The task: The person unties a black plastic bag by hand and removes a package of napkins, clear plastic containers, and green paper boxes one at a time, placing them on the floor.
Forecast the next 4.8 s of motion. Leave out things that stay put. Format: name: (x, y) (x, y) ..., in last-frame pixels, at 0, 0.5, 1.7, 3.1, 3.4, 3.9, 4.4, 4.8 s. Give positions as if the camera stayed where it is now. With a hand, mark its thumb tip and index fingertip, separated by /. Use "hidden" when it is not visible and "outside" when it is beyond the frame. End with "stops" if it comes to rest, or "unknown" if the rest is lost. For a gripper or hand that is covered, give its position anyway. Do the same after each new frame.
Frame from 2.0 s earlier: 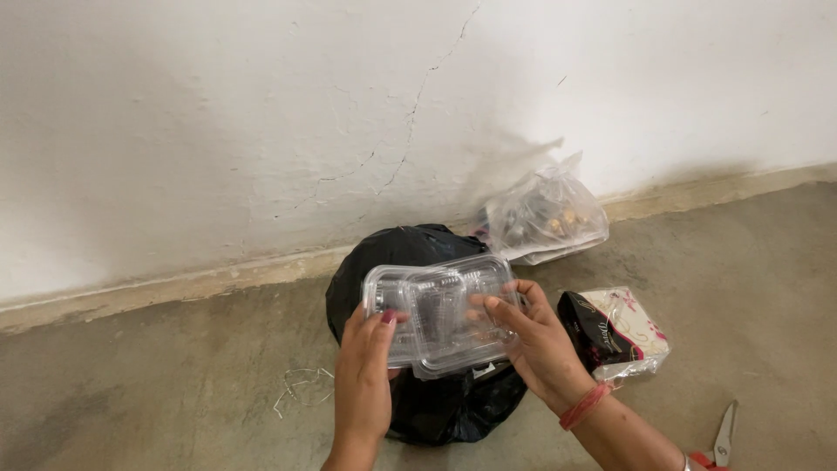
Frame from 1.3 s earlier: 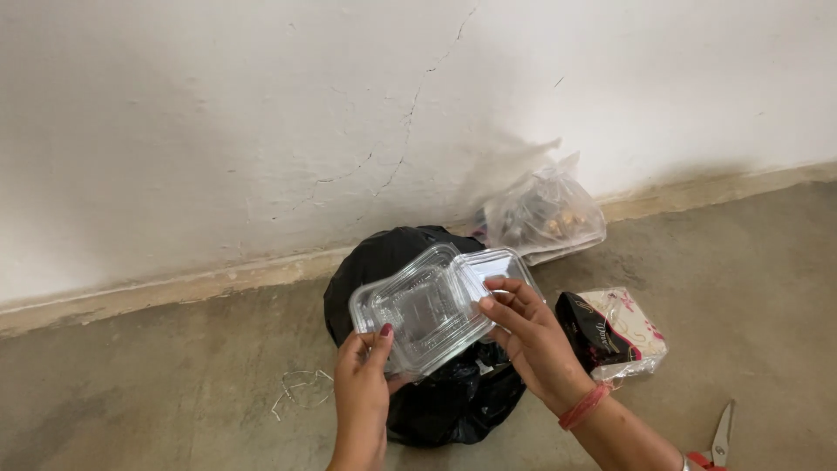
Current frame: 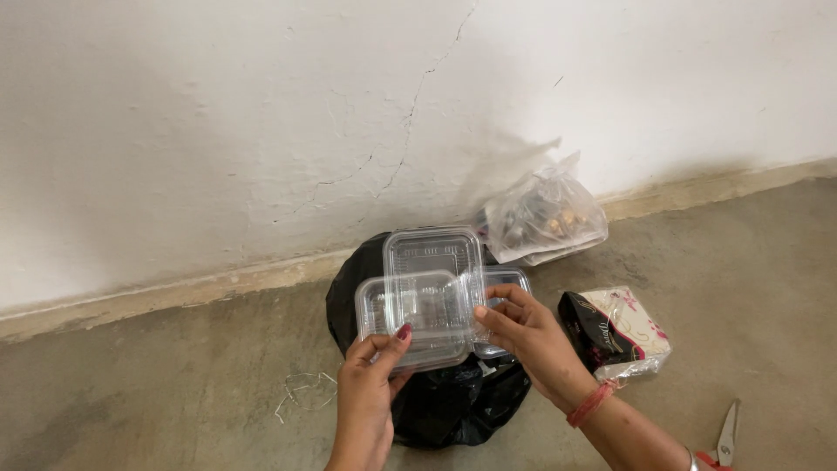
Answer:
clear plastic clamshell containers: (437, 302) (439, 303) (449, 302) (454, 303) (464, 289) (457, 307) (456, 312) (467, 315)
left hand: (403, 332)/(405, 354) (408, 334)/(406, 359) (392, 321)/(410, 323) (390, 329)/(406, 339) (383, 325)/(399, 335) (355, 331)/(369, 340) (341, 330)/(360, 341) (348, 311)/(346, 327)
right hand: (480, 310)/(479, 302) (483, 319)/(487, 311) (461, 327)/(484, 273) (445, 365)/(451, 340) (548, 271)/(547, 267) (554, 281)/(549, 295) (542, 289)/(525, 297) (553, 297)/(549, 238)

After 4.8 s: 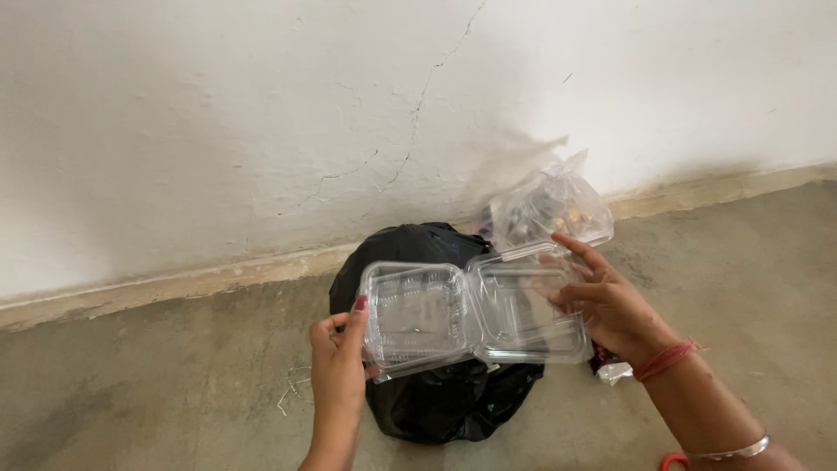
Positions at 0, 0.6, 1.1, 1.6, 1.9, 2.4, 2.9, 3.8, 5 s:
clear plastic clamshell containers: (472, 311) (471, 319) (466, 330) (459, 332) (452, 323) (469, 311) (476, 310) stops
left hand: (353, 305)/(351, 322) (367, 314)/(355, 334) (365, 316)/(355, 340) (361, 319)/(351, 336) (360, 313)/(346, 329) (364, 304)/(358, 332) (384, 318)/(367, 316) (370, 313)/(366, 285) (386, 315)/(364, 318)
right hand: (559, 295)/(555, 236) (554, 303)/(545, 252) (537, 303)/(517, 314) (531, 305)/(510, 331) (552, 280)/(522, 305) (551, 281)/(536, 272) (564, 266)/(562, 264) (562, 276)/(552, 286) (568, 304)/(544, 257)

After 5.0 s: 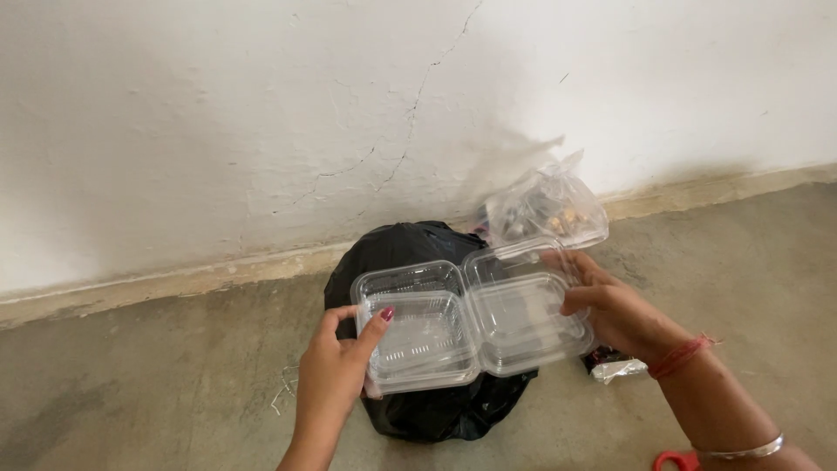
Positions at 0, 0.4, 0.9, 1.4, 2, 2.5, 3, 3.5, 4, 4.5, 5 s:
clear plastic clamshell containers: (472, 318) (477, 322) (470, 307) (477, 296) (475, 290) (486, 258) (488, 261) (483, 270) (594, 265) (656, 261) (644, 263)
left hand: (384, 317)/(362, 319) (377, 310)/(362, 316) (371, 317)/(362, 331) (402, 325)/(397, 340) (394, 322)/(394, 331) (410, 317)/(415, 310) (447, 335)/(447, 337) (429, 322)/(425, 339) (574, 328)/(551, 341) (617, 281)/(592, 285) (623, 303)/(599, 311)
right hand: (566, 306)/(542, 259) (563, 262)/(545, 267) (559, 281)/(543, 283) (544, 269)/(557, 252) (549, 264)/(555, 244) (530, 275)/(511, 264) (510, 288)/(494, 277) (527, 279)/(504, 278) (641, 290)/(626, 288) (701, 278)/(686, 276) (684, 279)/(670, 277)

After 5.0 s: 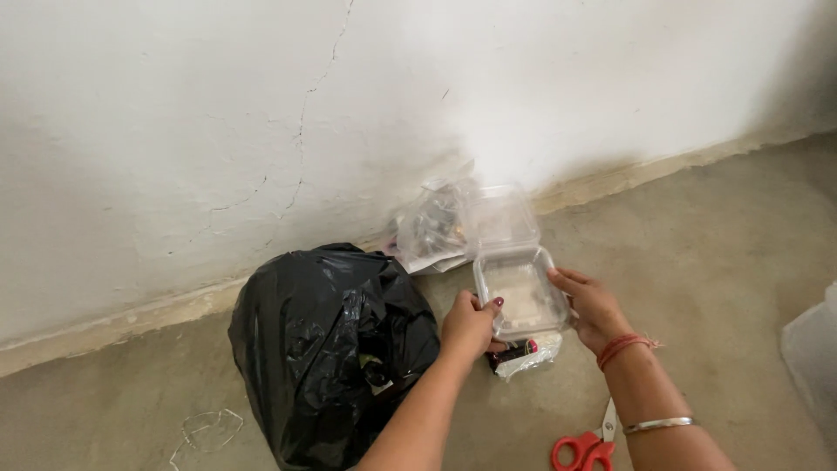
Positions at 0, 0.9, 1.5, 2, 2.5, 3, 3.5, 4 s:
clear plastic clamshell containers: (511, 262) (510, 292) (497, 295) stops
black plastic bag: (332, 356) (332, 356) (335, 347) (330, 344) (330, 338) (331, 337) (347, 329) (340, 333)
left hand: (503, 301)/(486, 311) (507, 341)/(485, 315) (356, 382)/(359, 355) (292, 399)/(296, 388) (278, 381)/(268, 343) (254, 379)/(254, 340) (285, 359)/(250, 366) (286, 406)/(275, 335)
right hand: (553, 272)/(546, 270) (541, 320)/(554, 301) (474, 314)/(484, 281) (367, 392)/(351, 347) (388, 315)/(399, 300) (354, 387)/(348, 350) (409, 347)/(414, 304) (402, 321)/(392, 319)

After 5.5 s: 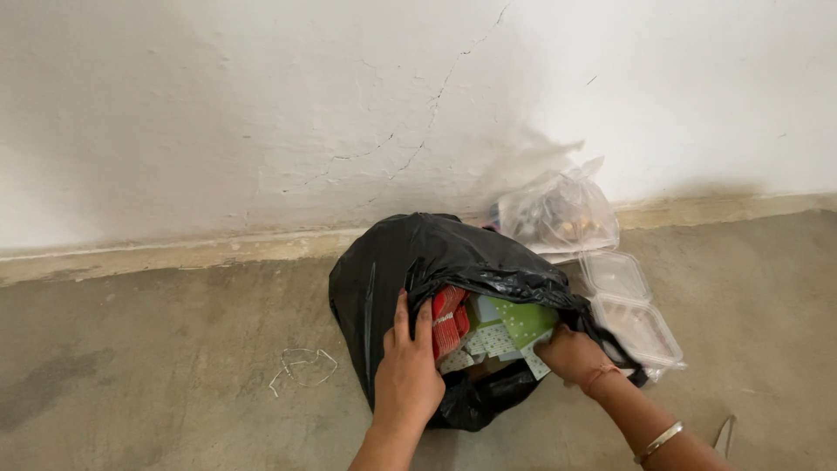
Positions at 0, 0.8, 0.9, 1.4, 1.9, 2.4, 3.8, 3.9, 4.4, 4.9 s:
stack of flat green dotted paper boxes: (510, 328) (492, 333) (492, 334) (490, 329) (489, 324) (489, 328) (505, 317) (497, 321) (491, 328) (490, 324)
left hand: (423, 369)/(424, 302) (428, 367)/(425, 303) (427, 371)/(427, 302) (428, 367)/(426, 301) (430, 364)/(427, 304) (437, 363)/(424, 304) (427, 371)/(407, 314) (422, 370)/(408, 319) stops
right hand: (540, 342)/(556, 341) (513, 327)/(522, 326) (510, 328)/(517, 331) (511, 317)/(517, 322) (499, 320)/(504, 308) (502, 329)/(510, 320) (507, 317)/(495, 305) (503, 328)/(503, 309) (523, 333)/(512, 328) (514, 319)/(504, 323)

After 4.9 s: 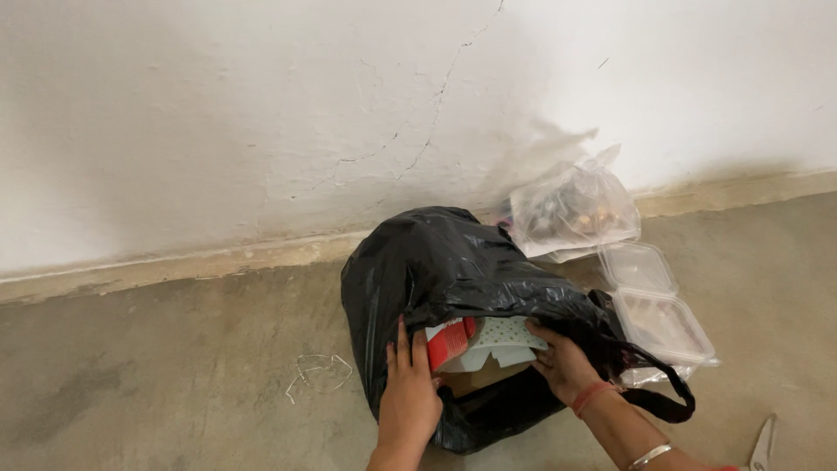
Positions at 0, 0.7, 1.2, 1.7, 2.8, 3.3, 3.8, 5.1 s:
black plastic bag: (460, 317) (453, 319) (460, 316) (474, 321) (505, 403) stops
stack of flat green dotted paper boxes: (501, 339) (497, 344) (536, 366) (577, 333) (469, 195) (465, 297) (454, 298) (480, 315)
left hand: (435, 382)/(416, 332) (432, 381)/(417, 331) (446, 379)/(421, 329) (553, 392)/(520, 326) (399, 284)/(383, 287) (419, 337)/(420, 337) (430, 335)/(422, 330) (422, 324)/(435, 320)
right hand: (532, 323)/(523, 327) (512, 316)/(520, 304) (572, 346)/(568, 348) (638, 317)/(616, 303) (670, 297)/(666, 200) (541, 368)/(549, 301) (535, 364)/(541, 319) (500, 413)/(513, 322)

